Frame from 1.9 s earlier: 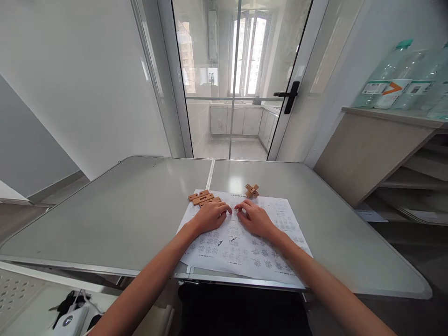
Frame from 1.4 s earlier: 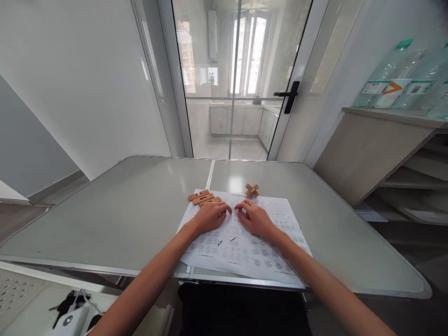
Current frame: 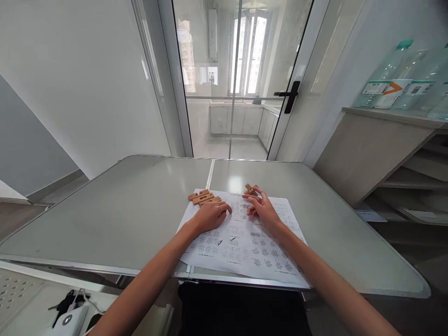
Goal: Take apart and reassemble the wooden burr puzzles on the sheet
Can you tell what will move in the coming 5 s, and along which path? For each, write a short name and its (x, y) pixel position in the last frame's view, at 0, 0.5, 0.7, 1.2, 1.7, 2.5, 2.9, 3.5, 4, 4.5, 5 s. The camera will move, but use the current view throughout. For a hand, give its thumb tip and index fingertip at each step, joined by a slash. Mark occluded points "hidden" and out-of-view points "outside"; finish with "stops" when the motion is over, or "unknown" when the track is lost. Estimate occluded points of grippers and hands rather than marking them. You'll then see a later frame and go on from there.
small wooden cross burr puzzle: (251, 190) (246, 191) (245, 192) (242, 193) (235, 197) (233, 204) (232, 205) (233, 209) (233, 209) stops
left hand: (224, 212)/(231, 215) (224, 212)/(231, 215) (224, 212)/(231, 215) (224, 211)/(231, 214) (235, 210)/(229, 192) (239, 214)/(236, 203) (240, 216)/(237, 204) (241, 222)/(239, 209) (240, 220)/(239, 209) (240, 218)/(236, 202) (240, 219)/(235, 202)
right hand: (248, 198)/(252, 188) (247, 198)/(249, 190) (247, 199)/(248, 192) (247, 199)/(246, 195) (245, 201)/(244, 201) (240, 207)/(239, 205) (239, 208)/(237, 203) (237, 213)/(232, 209) (238, 209)/(232, 207) (239, 205)/(234, 198) (239, 207)/(238, 217)

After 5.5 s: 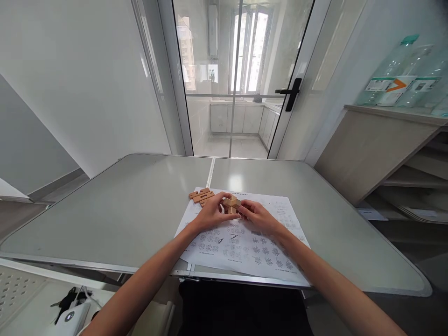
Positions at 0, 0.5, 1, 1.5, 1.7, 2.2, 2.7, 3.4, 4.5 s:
left hand: (240, 216)/(234, 200) (242, 221)/(238, 200) (244, 226)/(242, 202) (243, 221)/(236, 202) (242, 218)/(234, 201) (242, 216)/(229, 202) (243, 218)/(228, 203) (243, 217)/(231, 206) (233, 196)/(238, 220)

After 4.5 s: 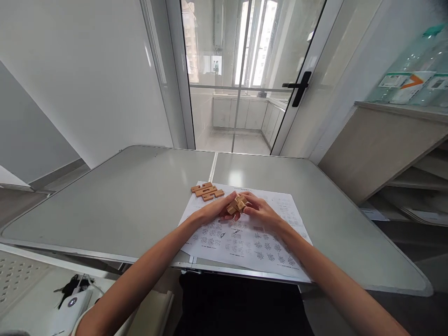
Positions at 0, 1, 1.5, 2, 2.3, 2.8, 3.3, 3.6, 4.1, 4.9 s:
small wooden cross burr puzzle: (237, 204) (248, 191) (249, 190) (247, 192) (241, 199) (241, 207) (240, 208) (239, 208) (240, 208) (248, 195)
light notched wooden block: hidden (238, 207) (228, 203) (228, 199) hidden hidden hidden hidden hidden hidden
light notched wooden block: hidden hidden hidden hidden hidden hidden hidden hidden (233, 223) (230, 207)
left hand: (236, 191)/(240, 215) (247, 218)/(243, 207) (233, 209)/(232, 200) (231, 205)/(238, 192) (243, 213)/(244, 189) (246, 226)/(250, 197) (246, 227)/(247, 200) (247, 228)/(245, 202) (244, 219)/(244, 204) (229, 201)/(241, 192)
right hand: (244, 209)/(236, 210) (254, 189)/(247, 191) (255, 187)/(251, 189) (253, 189)/(246, 190) (246, 196)/(240, 199) (244, 203)/(242, 211) (242, 205)/(237, 208) (239, 209)/(239, 210) (235, 214)/(235, 213) (246, 193)/(249, 202)

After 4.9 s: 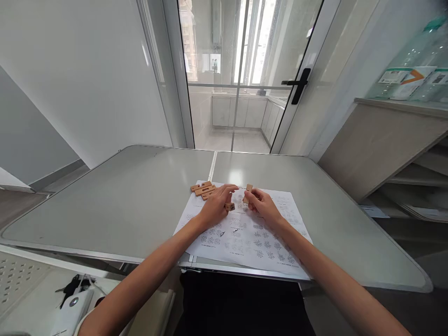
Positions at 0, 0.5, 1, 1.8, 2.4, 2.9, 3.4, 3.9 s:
small wooden cross burr puzzle: (248, 193) (247, 194) (246, 195) (245, 195) (241, 203) (236, 201) (231, 202) hidden
light notched wooden block: (230, 206) (224, 196) stops
left hand: (229, 199)/(241, 191) (219, 197)/(225, 188) (216, 193)/(220, 188) (216, 197)/(223, 187) (230, 200)/(229, 188) (231, 197)/(231, 191) (234, 203)/(228, 203) (229, 200)/(227, 203)
right hand: (246, 192)/(249, 200) (244, 193)/(250, 202) (243, 195)/(247, 202) (242, 196)/(244, 201) (240, 200)/(239, 195) (237, 205)/(234, 198) (240, 205)/(236, 199) (243, 203)/(240, 203)

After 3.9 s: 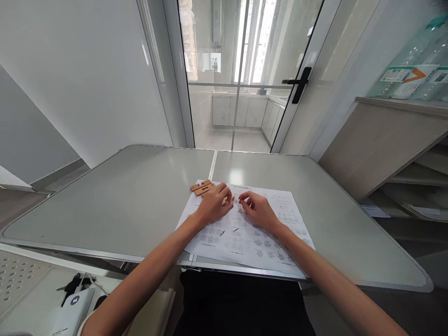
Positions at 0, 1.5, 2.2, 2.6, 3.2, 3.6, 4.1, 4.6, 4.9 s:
left hand: (229, 200)/(227, 203) (225, 206)/(224, 212) stops

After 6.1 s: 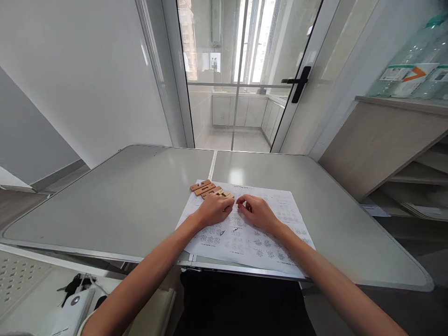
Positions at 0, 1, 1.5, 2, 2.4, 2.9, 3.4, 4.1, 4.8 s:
bunch of flat slotted wooden pieces: (204, 189) (203, 187) (208, 187) (210, 187) (214, 187) (220, 187) (221, 188) (235, 191) (245, 188)
left hand: (225, 206)/(224, 212) (227, 191)/(217, 186) (221, 187)/(214, 185) (214, 187)/(208, 184) (214, 184)/(208, 182) (218, 184)/(211, 187) (220, 185)/(211, 190) (234, 194)/(224, 191) (240, 191)/(243, 197)
right hand: (241, 205)/(238, 206) (241, 206)/(238, 207) (241, 205)/(238, 207) (241, 205)/(238, 207) (241, 205)/(238, 207) (241, 205)/(238, 207) (241, 206)/(238, 207) (238, 203)/(235, 201) (255, 184)/(251, 191)

